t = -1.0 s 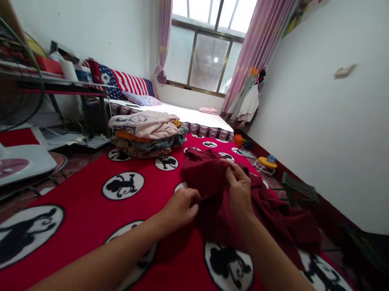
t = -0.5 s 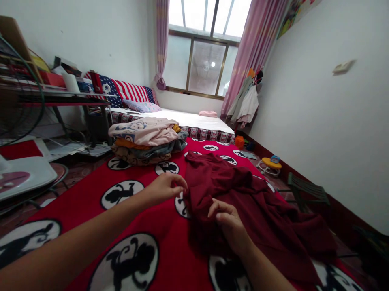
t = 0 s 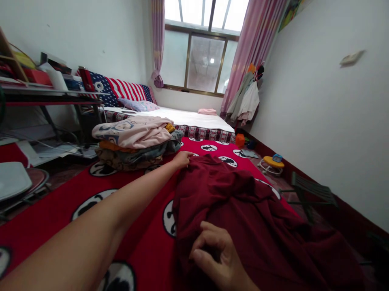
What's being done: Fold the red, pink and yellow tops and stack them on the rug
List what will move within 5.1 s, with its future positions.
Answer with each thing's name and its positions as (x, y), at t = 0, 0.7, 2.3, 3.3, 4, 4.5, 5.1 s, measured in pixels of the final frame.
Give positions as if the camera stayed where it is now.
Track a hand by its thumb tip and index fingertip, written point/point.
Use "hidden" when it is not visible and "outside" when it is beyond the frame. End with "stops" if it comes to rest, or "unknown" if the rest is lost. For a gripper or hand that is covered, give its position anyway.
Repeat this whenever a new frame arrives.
dark red sweatshirt: (243, 222) (240, 214) (225, 215) (208, 209) (204, 213) (201, 212) (204, 242)
left hand: (190, 160)/(195, 157) (185, 145)/(185, 148) (129, 233)/(128, 236) (166, 234)/(175, 215) (132, 202)/(132, 200) (62, 216)/(72, 215) (158, 203)/(169, 207)
right hand: (193, 251)/(193, 257) (195, 240)/(192, 246) (221, 205)/(227, 192) (139, 245)/(123, 206) outside/(283, 260) unknown

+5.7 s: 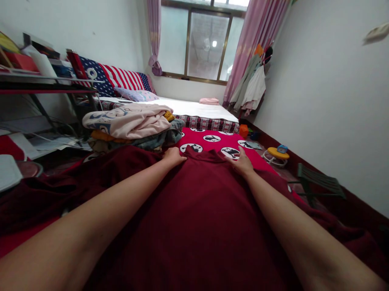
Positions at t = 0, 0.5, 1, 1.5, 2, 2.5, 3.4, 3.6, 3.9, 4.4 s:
dark red sweatshirt: (204, 214) (205, 185) (200, 195) (208, 186) (214, 189) (213, 191) (207, 190) (205, 193) (202, 197) (201, 220)
left hand: (186, 159)/(180, 157) (191, 140)/(189, 132) (199, 156)/(194, 147) (188, 176)/(184, 165) (188, 177)/(184, 165) (188, 177)/(184, 166) (192, 253)/(221, 231) (141, 248)/(179, 219) (124, 215)/(147, 215) outside/(106, 287)
right hand: (225, 158)/(237, 148) (226, 138)/(230, 135) (216, 153)/(222, 147) (238, 171)/(243, 164) (266, 162)/(269, 161) (265, 165)/(266, 161) (332, 257)/(277, 223) (320, 244)/(281, 223) (316, 240)/(286, 226) (323, 285)/(297, 256)

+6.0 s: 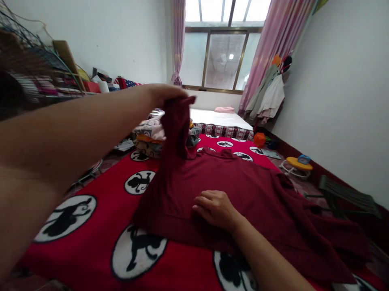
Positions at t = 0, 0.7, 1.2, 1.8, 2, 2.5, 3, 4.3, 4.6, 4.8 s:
dark red sweatshirt: (225, 194) (240, 200) (247, 200) (242, 200) (237, 195) (230, 189) (228, 184) (247, 202) (243, 203) (228, 200)
right hand: (195, 207)/(198, 207) (208, 195)/(209, 198) (231, 182)/(227, 181) (221, 161)/(222, 158) (228, 154)/(229, 155) (200, 151)/(204, 151) (199, 146)/(200, 148) (323, 164)/(323, 172) (275, 124)/(276, 126) (234, 118)/(231, 122)

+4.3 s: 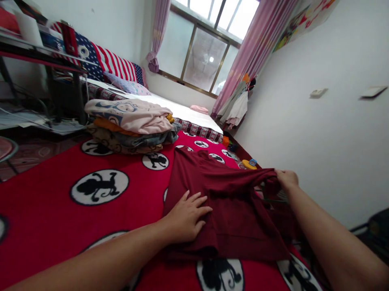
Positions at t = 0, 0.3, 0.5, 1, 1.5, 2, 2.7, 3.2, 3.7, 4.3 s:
dark red sweatshirt: (222, 202) (218, 204) (212, 205) (216, 201) (213, 201) (215, 201) (214, 206) (212, 207) (212, 205) (209, 204)
left hand: (204, 226)/(214, 212) (190, 176)/(190, 169) (161, 153)/(164, 153) (165, 167)/(163, 160) (150, 149)/(144, 145) (151, 148)/(148, 143) (185, 166)/(184, 159) (190, 172)/(186, 161) (180, 167)/(184, 163) (196, 181)/(191, 168)
right hand: (275, 170)/(274, 176) (253, 135)/(252, 137) (228, 125)/(222, 127) (220, 168)/(215, 174) (216, 169)/(212, 173) (189, 179)/(186, 179) (212, 173)/(216, 169) (212, 175)/(219, 166) (211, 175)/(211, 168) (204, 168)/(204, 168)

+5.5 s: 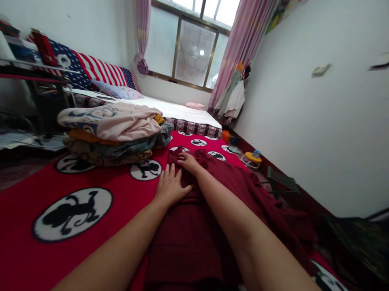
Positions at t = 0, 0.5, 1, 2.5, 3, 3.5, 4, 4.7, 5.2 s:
dark red sweatshirt: (210, 218) (217, 215) (216, 215) (204, 218) (196, 214) (195, 213) (195, 208) (195, 214) (195, 211)
left hand: (193, 186)/(181, 168) (193, 184)/(182, 169) (178, 167)/(172, 156) (165, 138)/(165, 133) (185, 167)/(184, 158) (178, 164)/(177, 163) (179, 164)/(179, 163) (193, 177)/(190, 167) (192, 179)/(190, 168)

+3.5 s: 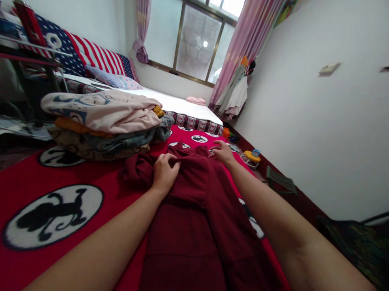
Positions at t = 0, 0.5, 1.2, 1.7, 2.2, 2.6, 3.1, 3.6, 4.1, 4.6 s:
dark red sweatshirt: (194, 214) (195, 209) (195, 215) (195, 212) (190, 214) (190, 214) (187, 211) (190, 214) (200, 218) (205, 214)
left hand: (178, 161)/(178, 160) (179, 161)/(180, 160) (194, 176)/(191, 165) (193, 178)/(191, 165) (192, 176)/(190, 165) (184, 187)/(185, 176) (142, 184)/(134, 170) (105, 136)/(106, 144) (209, 149)/(206, 150) (182, 175)/(189, 161)
right hand: (216, 152)/(214, 144) (221, 155)/(221, 155) (219, 167)/(223, 160) (223, 198)/(223, 186) (198, 180)/(204, 167) (198, 182)/(201, 171) (198, 182)/(201, 172) (222, 172)/(218, 168) (245, 173)/(229, 171) (225, 177)/(231, 176)

